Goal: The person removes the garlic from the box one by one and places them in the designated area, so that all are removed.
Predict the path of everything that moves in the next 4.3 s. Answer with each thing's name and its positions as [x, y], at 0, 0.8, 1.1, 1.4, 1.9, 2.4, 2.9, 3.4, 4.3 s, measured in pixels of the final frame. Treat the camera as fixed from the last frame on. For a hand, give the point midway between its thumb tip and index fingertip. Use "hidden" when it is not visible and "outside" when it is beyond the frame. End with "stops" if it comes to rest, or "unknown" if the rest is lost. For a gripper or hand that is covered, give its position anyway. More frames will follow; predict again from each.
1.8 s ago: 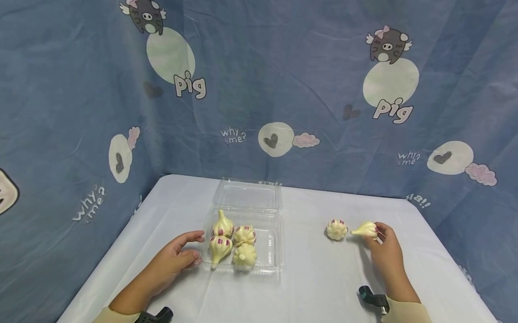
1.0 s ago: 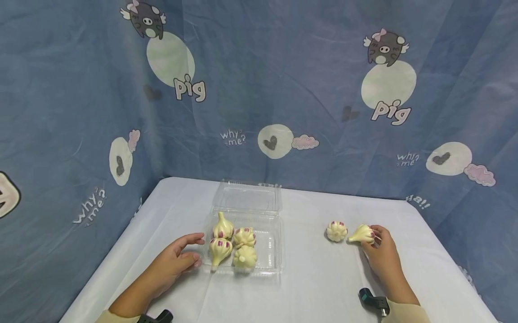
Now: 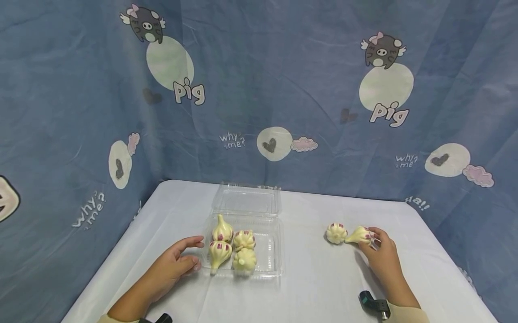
right hand: [352, 234] [363, 230] [365, 227] [357, 226] [340, 225] [315, 232] [294, 241] [277, 249] [249, 245]

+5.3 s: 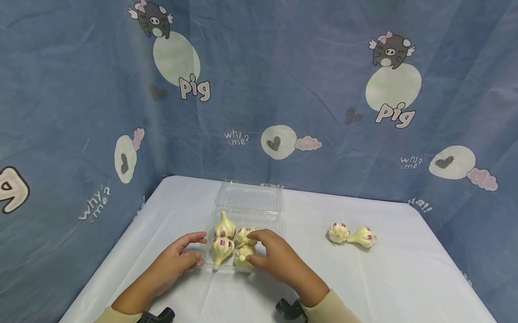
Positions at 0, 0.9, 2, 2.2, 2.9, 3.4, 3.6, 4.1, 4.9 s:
white garlic bulb with purple marks: [243, 257] [242, 259] [244, 256] [245, 253] [253, 243] [265, 233] [268, 231] [279, 229] [297, 230]
right hand: [236, 245] [230, 256] [233, 247] [235, 243] [246, 232] [260, 220] [264, 219] [277, 218] [294, 221]

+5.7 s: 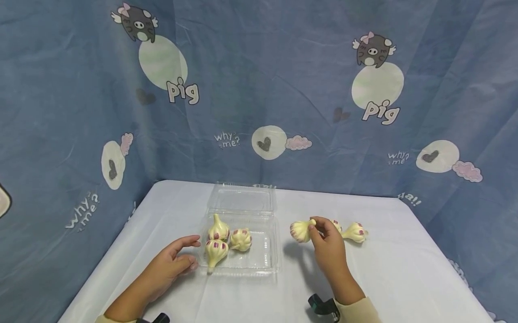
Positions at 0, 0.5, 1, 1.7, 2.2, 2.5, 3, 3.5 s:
white garlic bulb with purple marks: [300, 231] [311, 231] [320, 234] [333, 236] [343, 241] [349, 242] [357, 243] [365, 242]
right hand: [298, 222] [308, 222] [317, 224] [330, 226] [340, 229] [347, 230] [356, 232] [365, 232]

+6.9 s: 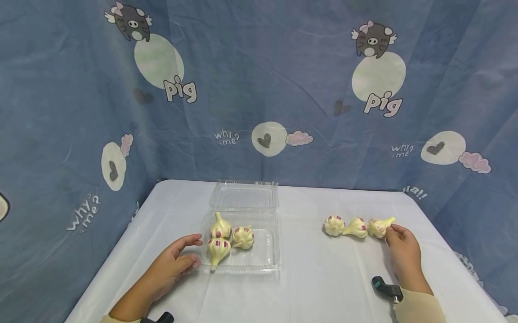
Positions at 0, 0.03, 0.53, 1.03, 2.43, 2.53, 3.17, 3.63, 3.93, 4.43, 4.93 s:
right hand: [379, 225] [379, 225] [380, 226] [388, 227] [334, 215] [330, 215] [291, 226] [273, 225] [264, 225] [250, 224] [240, 225]

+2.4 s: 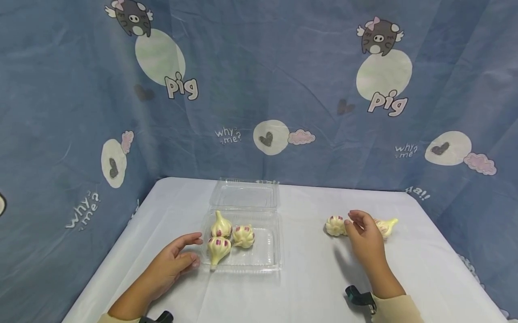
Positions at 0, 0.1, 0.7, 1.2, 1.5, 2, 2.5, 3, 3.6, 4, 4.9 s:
right hand: [336, 215] [331, 215] [292, 226] [274, 225] [265, 224] [250, 223] [240, 224] [233, 227] [229, 231] [228, 234] [229, 237]

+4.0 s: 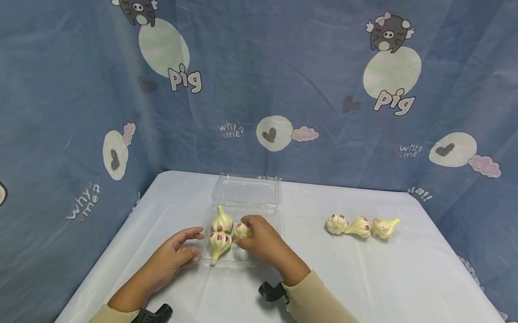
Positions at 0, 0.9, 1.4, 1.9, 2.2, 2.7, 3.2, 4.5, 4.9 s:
white garlic bulb with purple marks: [243, 231] [242, 233] [243, 234] [243, 233] [243, 231] [244, 228] [243, 228] [261, 227] [272, 227]
right hand: [229, 229] [229, 232] [229, 234] [229, 232] [230, 229] [229, 226] [228, 226] [246, 224] [257, 223]

